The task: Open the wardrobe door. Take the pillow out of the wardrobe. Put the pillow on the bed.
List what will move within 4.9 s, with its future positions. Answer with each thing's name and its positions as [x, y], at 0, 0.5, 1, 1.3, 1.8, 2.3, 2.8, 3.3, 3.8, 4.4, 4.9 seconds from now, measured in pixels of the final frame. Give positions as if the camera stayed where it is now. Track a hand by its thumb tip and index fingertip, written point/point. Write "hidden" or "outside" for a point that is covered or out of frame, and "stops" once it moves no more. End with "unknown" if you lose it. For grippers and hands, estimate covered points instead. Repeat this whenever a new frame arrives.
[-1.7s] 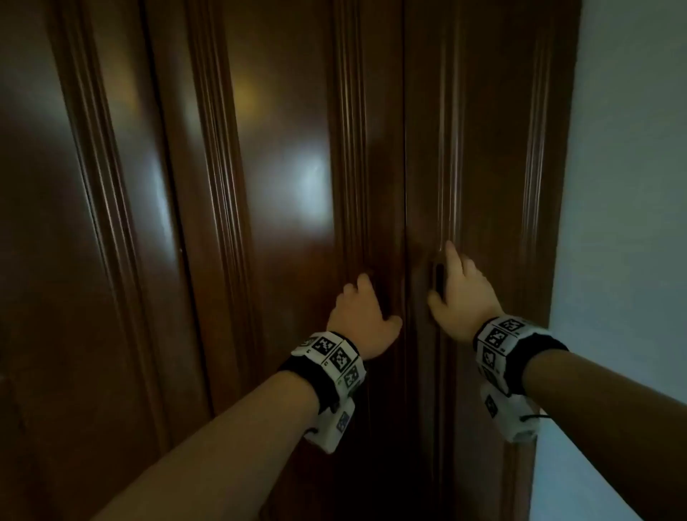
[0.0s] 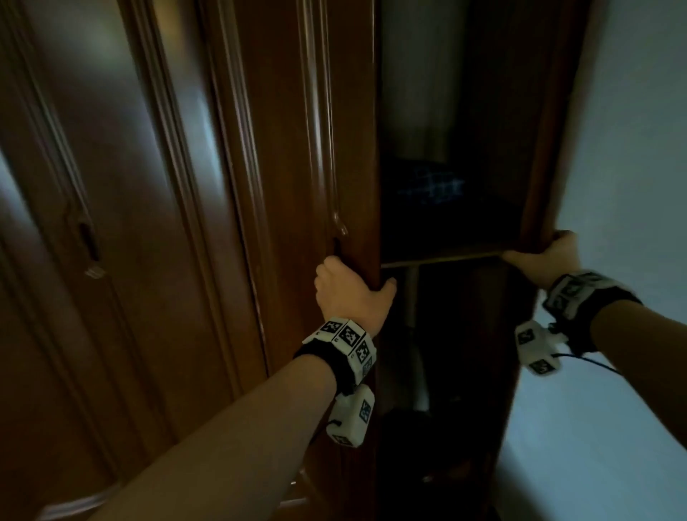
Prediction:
dark wooden wardrobe door: [309, 220] [219, 211] [164, 198] [164, 198] [164, 198] [164, 198] [164, 198] [164, 198] [164, 198] hidden hidden
dark wooden wardrobe door: [540, 204] [568, 196] [603, 204] stops
blue plaid pillow: [424, 185] [424, 185] [424, 185] [424, 185] [424, 185] [377, 176] [381, 174] [382, 170] [392, 178] [583, 349] hidden
left hand: [394, 277]/[344, 263] [284, 282]/[177, 258] [354, 314]/[296, 267] [374, 299]/[332, 264] [350, 251]/[324, 235] [350, 217]/[333, 186] [355, 209]/[349, 172] [347, 196]/[350, 179] [354, 185]/[359, 167] [542, 269]/[548, 272] unknown
right hand: [496, 250]/[552, 238] [588, 268]/[585, 271] [636, 259]/[677, 251] [599, 257]/[622, 239] [439, 230]/[447, 218] [389, 212]/[400, 175] [384, 216]/[385, 165] [394, 191]/[389, 162] [420, 181]/[410, 147] [667, 318]/[655, 284] unknown

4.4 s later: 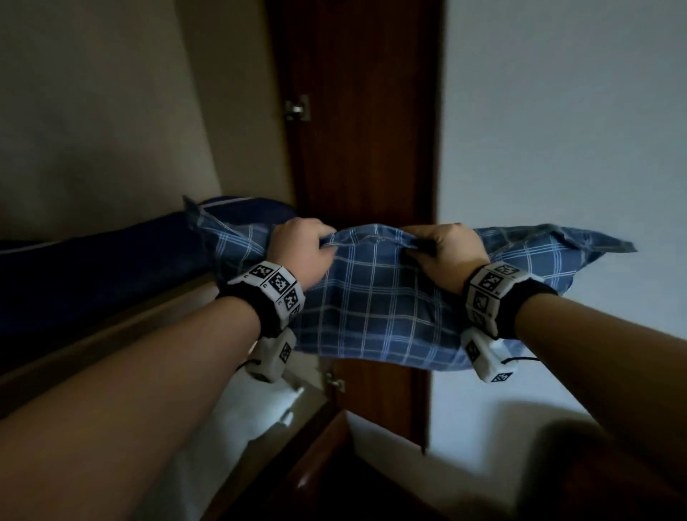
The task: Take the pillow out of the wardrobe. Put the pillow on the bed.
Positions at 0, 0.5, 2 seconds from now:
blue plaid pillow: [384, 292] outside hidden
left hand: [335, 245]/[338, 247] outside outside
right hand: [411, 252]/[398, 233] outside unknown

